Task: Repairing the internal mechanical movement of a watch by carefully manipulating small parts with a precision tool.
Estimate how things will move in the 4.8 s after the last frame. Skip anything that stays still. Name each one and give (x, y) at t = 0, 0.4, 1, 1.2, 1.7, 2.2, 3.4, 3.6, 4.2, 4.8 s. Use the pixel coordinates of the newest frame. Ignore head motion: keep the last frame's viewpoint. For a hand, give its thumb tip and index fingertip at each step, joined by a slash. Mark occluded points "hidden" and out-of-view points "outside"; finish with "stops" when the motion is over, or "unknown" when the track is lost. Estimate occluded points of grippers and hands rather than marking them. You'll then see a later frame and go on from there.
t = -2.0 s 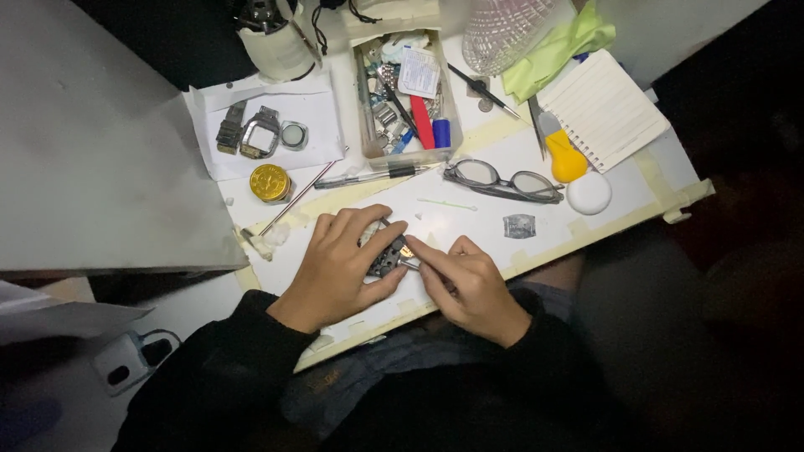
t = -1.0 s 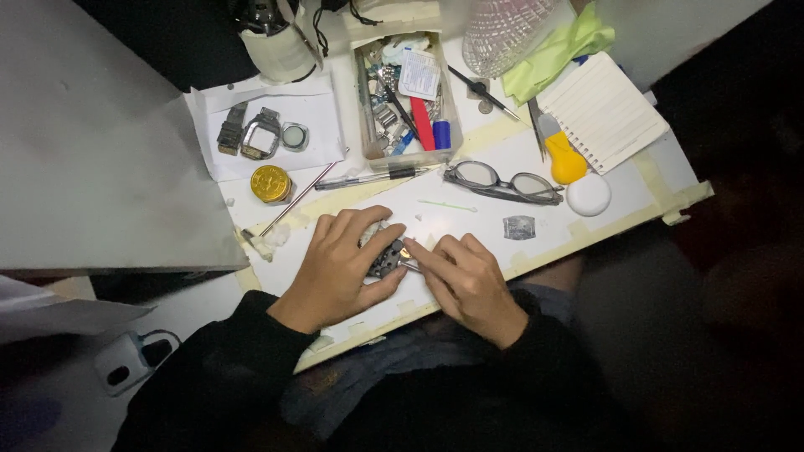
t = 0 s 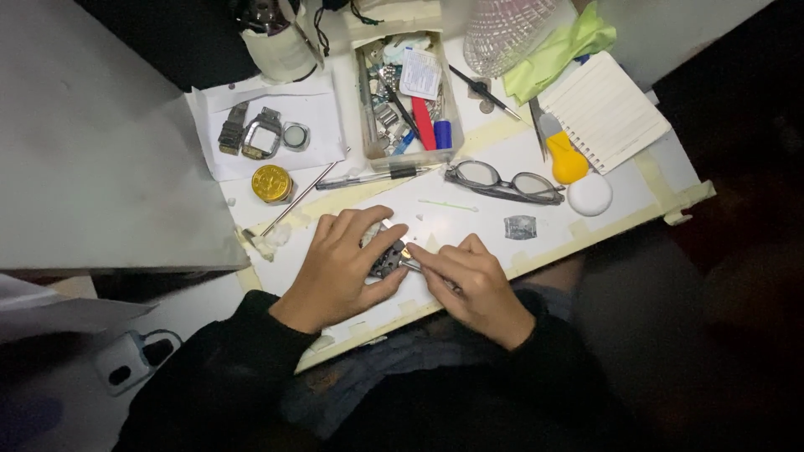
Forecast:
thin metal needle file: (416, 254) (414, 253) (415, 253) (415, 254) (418, 255) (414, 252) (426, 241) (420, 242) (434, 213) (416, 199)
tiny gold watch part: (406, 252) (403, 253) (405, 253) (404, 254) (406, 253) (405, 255) (405, 245) (403, 245) (404, 238) (405, 226)
right hand: (426, 268)/(408, 248) (423, 268)/(405, 248) (425, 268)/(407, 251) (425, 270)/(408, 251) (427, 271)/(408, 253) (423, 266)/(405, 247) (436, 245)/(420, 220) (430, 248)/(411, 226) (445, 243)/(426, 234) (413, 232)/(414, 227)

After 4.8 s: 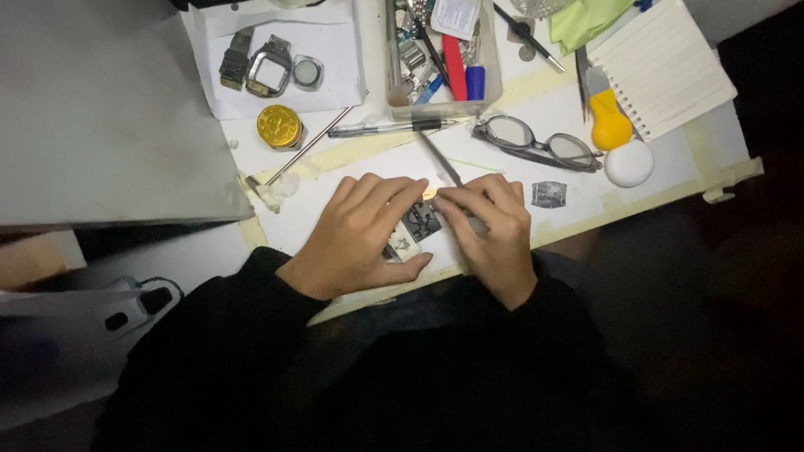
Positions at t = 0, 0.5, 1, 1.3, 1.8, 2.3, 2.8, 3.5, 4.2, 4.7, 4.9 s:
thin metal needle file: (443, 163) (431, 157) (407, 160) (403, 156) (439, 192) (435, 193) (449, 233) (441, 225) (446, 228) (442, 225) (438, 223)
left hand: (428, 253)/(429, 186) (415, 251)/(429, 194) (408, 255)/(420, 206) (406, 255)/(416, 208) (414, 248)/(416, 203) (424, 252)/(435, 200) (429, 250)/(445, 202) (422, 246)/(436, 203) (421, 243)/(437, 203) (422, 242)/(441, 198) (429, 245)/(439, 197)
right hand: (437, 201)/(438, 195) (429, 196)/(428, 189) (425, 194)/(417, 191) (421, 197)/(421, 185) (465, 219)/(445, 191) (466, 219)/(446, 196) (441, 231)/(430, 214) (440, 226)/(429, 214) (453, 230)/(439, 218) (447, 229)/(433, 212) (442, 224)/(428, 210)

